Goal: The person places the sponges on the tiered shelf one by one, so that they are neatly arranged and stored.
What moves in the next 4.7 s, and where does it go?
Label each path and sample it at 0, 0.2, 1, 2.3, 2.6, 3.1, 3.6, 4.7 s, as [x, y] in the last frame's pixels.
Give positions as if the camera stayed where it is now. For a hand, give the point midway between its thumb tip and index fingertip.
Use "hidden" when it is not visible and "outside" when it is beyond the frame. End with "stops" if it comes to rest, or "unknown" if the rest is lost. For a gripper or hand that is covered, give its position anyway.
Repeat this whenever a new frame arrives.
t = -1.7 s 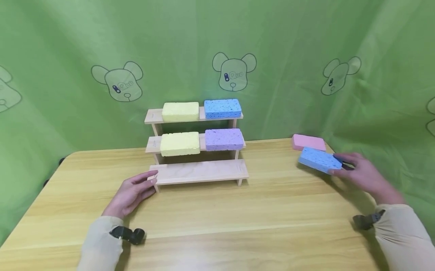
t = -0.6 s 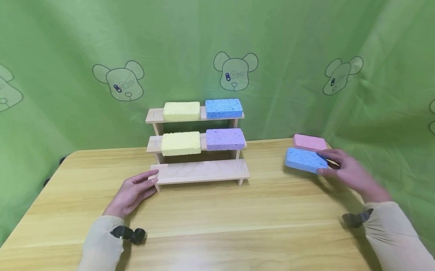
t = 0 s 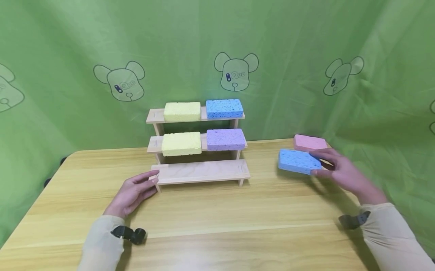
blue sponge: [300, 161] [299, 161] [292, 162] [278, 164] [274, 165] [269, 166] [267, 167] [254, 170]
right hand: [320, 161] [319, 161] [312, 161] [300, 166] [296, 167] [290, 167] [288, 167] [275, 169]

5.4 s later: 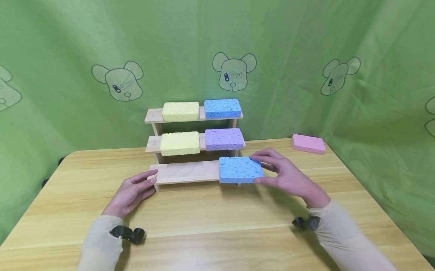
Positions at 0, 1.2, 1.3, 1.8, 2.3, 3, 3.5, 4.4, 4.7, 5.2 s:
blue sponge: [241, 169] [229, 173] [228, 173] [222, 173] [214, 174] [206, 175] [202, 174] [191, 174] [187, 174] [181, 174]
right hand: [262, 169] [250, 172] [249, 172] [244, 172] [235, 172] [228, 173] [224, 173] [213, 172] [209, 172] [203, 171]

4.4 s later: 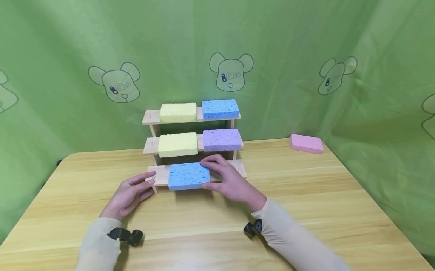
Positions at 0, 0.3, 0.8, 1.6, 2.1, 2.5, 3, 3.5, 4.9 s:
blue sponge: [189, 175] [185, 176] [180, 175] [176, 176] stops
right hand: [211, 173] [207, 173] [202, 172] [199, 174] [204, 173] [214, 173] [227, 170] [240, 168] [268, 156]

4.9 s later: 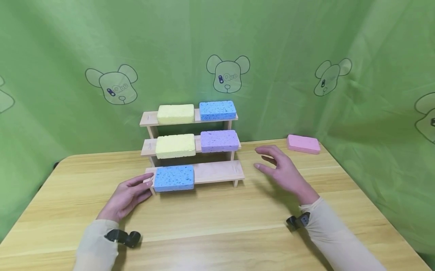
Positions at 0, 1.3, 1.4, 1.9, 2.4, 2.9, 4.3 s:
right hand: [266, 157] [283, 150] [285, 149] [290, 149] [295, 148] [301, 149] [317, 145]

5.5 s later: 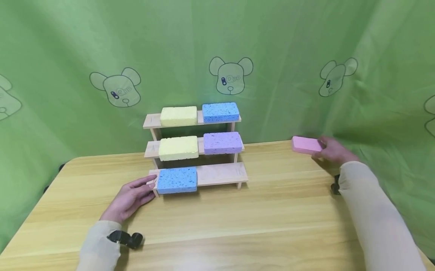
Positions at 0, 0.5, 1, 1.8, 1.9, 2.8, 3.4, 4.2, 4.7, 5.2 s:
pink sponge: [308, 145] [307, 147] [308, 149] [309, 147] [309, 147] [307, 149] [297, 156] [293, 159] [292, 160] [286, 163]
right hand: [324, 148] [324, 150] [325, 151] [328, 148] [328, 148] [326, 151] [316, 156] [313, 159] [312, 161] [306, 163]

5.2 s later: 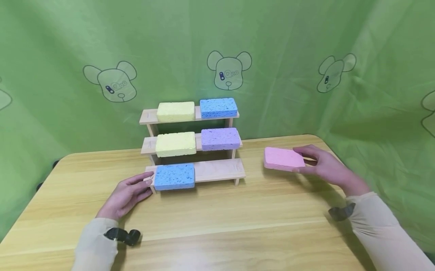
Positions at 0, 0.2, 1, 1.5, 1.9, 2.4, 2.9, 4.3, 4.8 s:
pink sponge: [284, 159] [283, 159] [280, 163] [277, 163] [276, 164] [272, 165] [269, 166] [258, 167] [253, 167]
right hand: [303, 159] [302, 159] [298, 161] [296, 162] [295, 163] [291, 165] [288, 166] [278, 166] [274, 167]

